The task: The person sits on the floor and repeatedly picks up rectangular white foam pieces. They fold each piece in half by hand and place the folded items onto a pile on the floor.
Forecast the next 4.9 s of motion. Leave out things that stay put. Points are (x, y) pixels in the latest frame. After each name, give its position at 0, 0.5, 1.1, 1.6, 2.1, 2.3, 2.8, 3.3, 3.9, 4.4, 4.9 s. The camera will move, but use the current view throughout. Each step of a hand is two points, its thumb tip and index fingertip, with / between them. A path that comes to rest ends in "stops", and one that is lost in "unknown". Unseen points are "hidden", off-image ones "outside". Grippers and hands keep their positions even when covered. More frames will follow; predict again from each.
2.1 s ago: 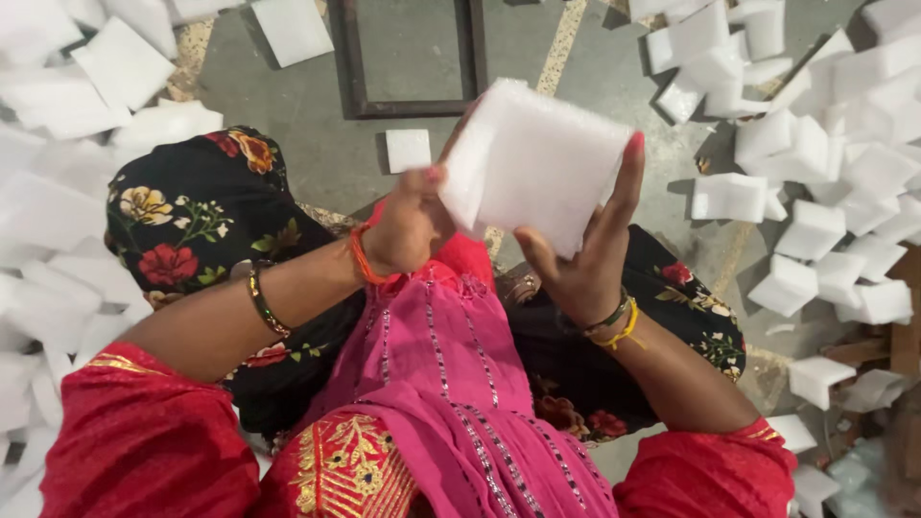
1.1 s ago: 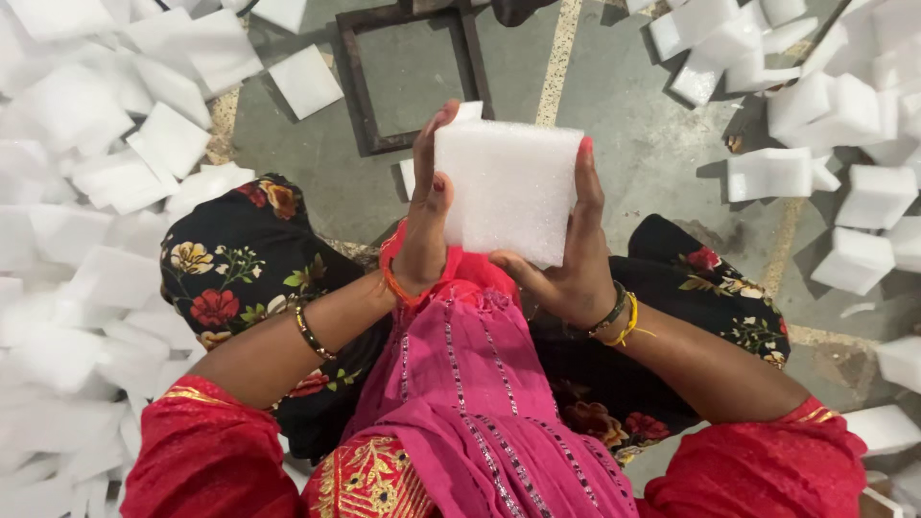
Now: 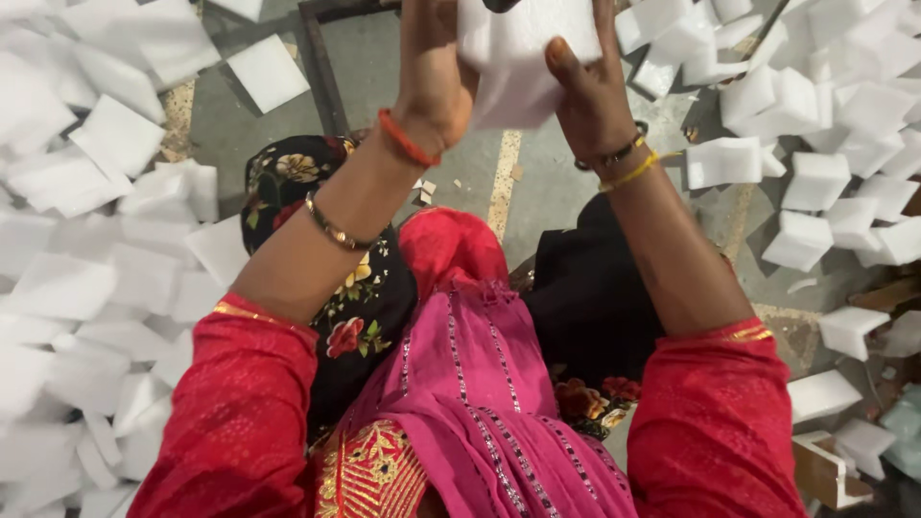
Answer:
white foam corner piece: (525, 50) (495, 213) (462, 215) (472, 190) (474, 199) (472, 185) (496, 1) (520, 162) (476, 254) (481, 227) (454, 245)
left hand: outside (438, 226)/(439, 165) (459, 302)/(400, 179) (452, 248)/(389, 113) (435, 215)/(404, 116) (402, 186)/(405, 100) outside (466, 153)/(459, 92) (453, 323)/(439, 264) (444, 233)/(444, 164) (395, 205)/(476, 220)
right hand: (554, 49)/outside (491, 277)/(571, 169) (464, 276)/(527, 163) (479, 256)/(556, 133) (468, 242)/(532, 150) (514, 194)/(537, 144) (497, 5)/outside (519, 165)/(570, 114) (468, 317)/(521, 290) (521, 231)/(543, 155) (515, 261)/(532, 234)

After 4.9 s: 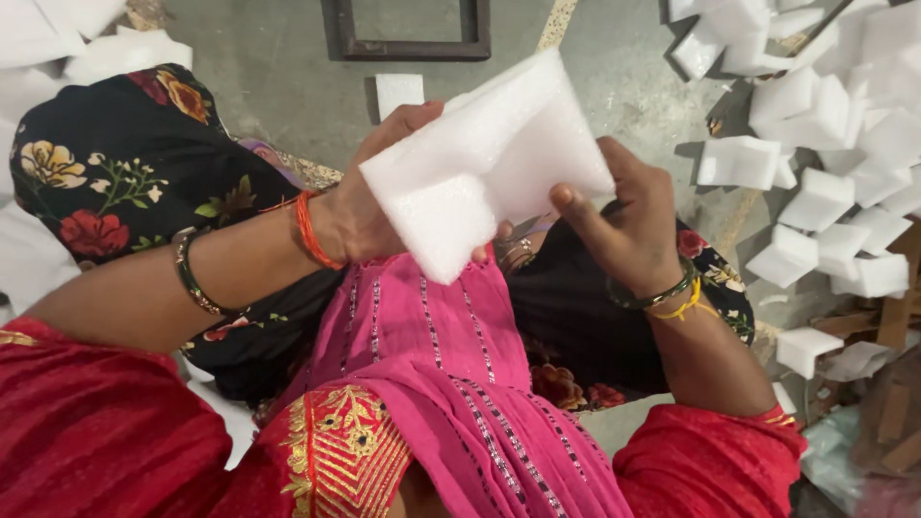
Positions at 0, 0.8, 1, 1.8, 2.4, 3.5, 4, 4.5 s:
white foam corner piece: (486, 165) (834, 19) hidden hidden hidden hidden hidden hidden
white foam corner piece: hidden hidden hidden hidden hidden (517, 154) (510, 142) (454, 200)
flat white foam square: outside outside outside outside (52, 2) hidden hidden hidden
left hand: (436, 102)/(518, 142) (464, 243)/(467, 245) (484, 274)/(494, 260) (397, 251)/(401, 204) (394, 218)/(395, 185) (487, 174)/(489, 125) (448, 97)/(483, 98) (436, 139)/(475, 157)
right hand: (549, 195)/(565, 174) (794, 82)/(761, 71) unknown

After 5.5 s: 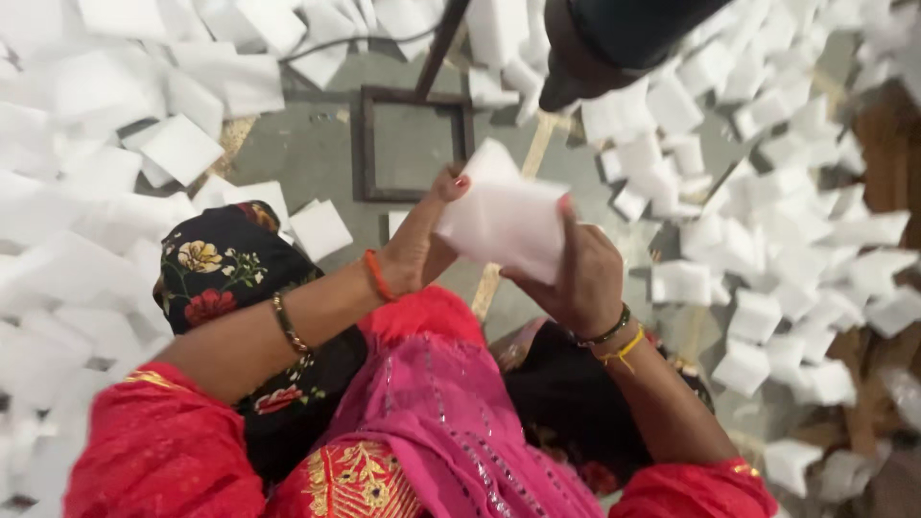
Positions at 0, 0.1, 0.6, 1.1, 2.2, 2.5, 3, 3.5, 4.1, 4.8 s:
white foam corner piece: (504, 213) (520, 214) (523, 250) (514, 221) (519, 214) (488, 255) (489, 238) (514, 228) (514, 232) (534, 194)
left hand: (460, 188)/(486, 178) (465, 193)/(475, 161) (468, 242)/(469, 193) (443, 212)/(485, 170) (452, 209)/(470, 158) (463, 284)/(450, 214) (492, 318)/(439, 190) (504, 288)/(465, 182) (465, 258)/(463, 184) (461, 164)/(500, 151)
right hand: (502, 277)/(567, 200) (500, 271)/(592, 192) (496, 302)/(595, 232) (515, 259)/(569, 197) (506, 260)/(581, 193) (475, 308)/(550, 233) (518, 278)/(545, 199) (510, 283)/(579, 219) (508, 263)/(559, 219) (529, 199)/(559, 171)

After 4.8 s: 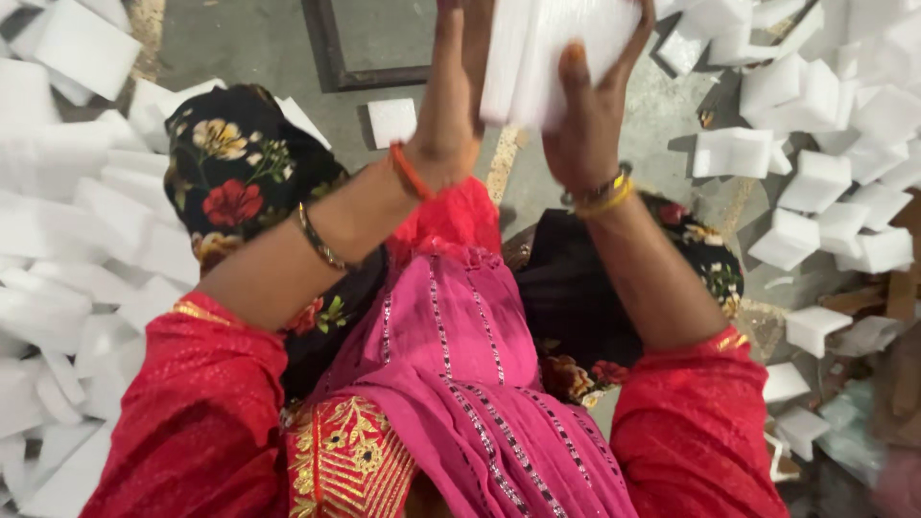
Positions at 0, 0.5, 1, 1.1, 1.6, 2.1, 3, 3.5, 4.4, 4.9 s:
white foam corner piece: (554, 55) (543, 4) (519, 165) (507, 175) (497, 175) (498, 174) (489, 165) (495, 159) (542, 14) outside
left hand: (447, 11)/outside outside (456, 181)/(462, 107) (454, 198)/(449, 125) (460, 221)/(433, 147) (462, 227)/(429, 152) (411, 105)/(516, 123) (420, 101)/(533, 137) (406, 32)/(452, 50) (354, 4)/outside
right hand: (547, 61)/(593, 14) outside (511, 188)/(587, 130) (498, 206)/(565, 152) (490, 225)/(557, 179) (492, 226)/(561, 181) (543, 181)/(577, 115) (566, 139)/(557, 114) outside (505, 115)/(525, 58)

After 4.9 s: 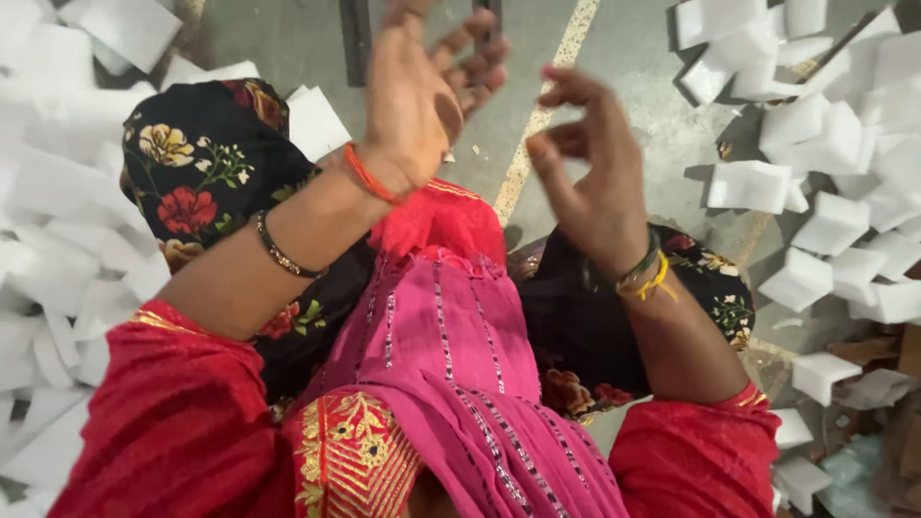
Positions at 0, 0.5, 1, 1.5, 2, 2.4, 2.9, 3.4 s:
white foam corner piece: (556, 3) outside outside (523, 40) (534, 194) (511, 223) (461, 264) (471, 279)
left hand: (394, 8)/(442, 1) outside (310, 3)/(354, 25) (462, 117)/(426, 19) (479, 188)/(495, 119) (503, 224)/(489, 155) (406, 141)/(485, 182) (422, 166)/(470, 208)
right hand: (534, 126)/(559, 72) (575, 47)/(592, 14) (521, 16)/outside (552, 153)/(541, 120) (584, 239)/(629, 131) (542, 243)/(546, 179) (499, 294)/(524, 203) (499, 288)/(530, 225)

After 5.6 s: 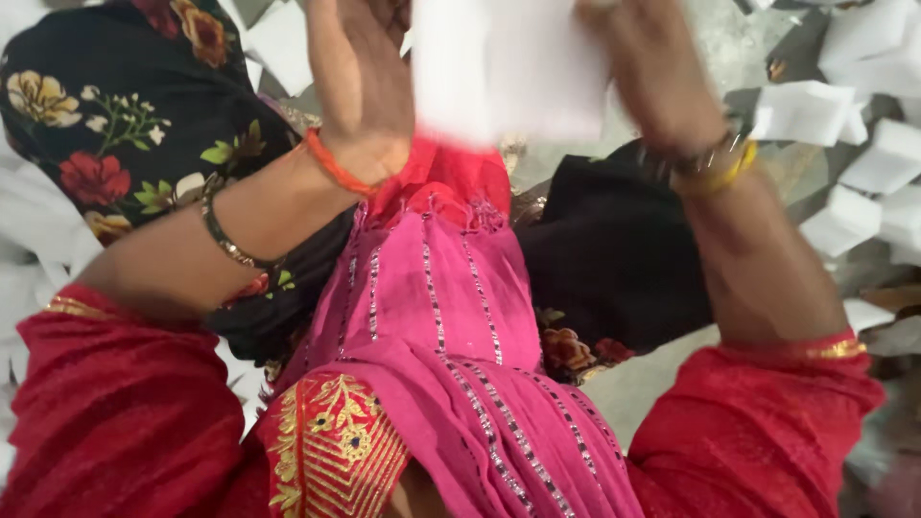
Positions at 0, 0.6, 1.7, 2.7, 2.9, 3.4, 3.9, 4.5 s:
white foam corner piece: (507, 69) (469, 230) (520, 143) hidden hidden hidden hidden hidden
flat white foam square: (283, 43) (283, 43) (283, 43) (283, 43) (283, 43) (262, 18) (397, 16) (431, 143)
left hand: outside (344, 46)/(441, 98) (370, 79)/(460, 29) (479, 222)/(490, 210) (481, 211)/(496, 208) (451, 210)/(471, 212) (536, 196)/(538, 188) (472, 105)/(460, 76)

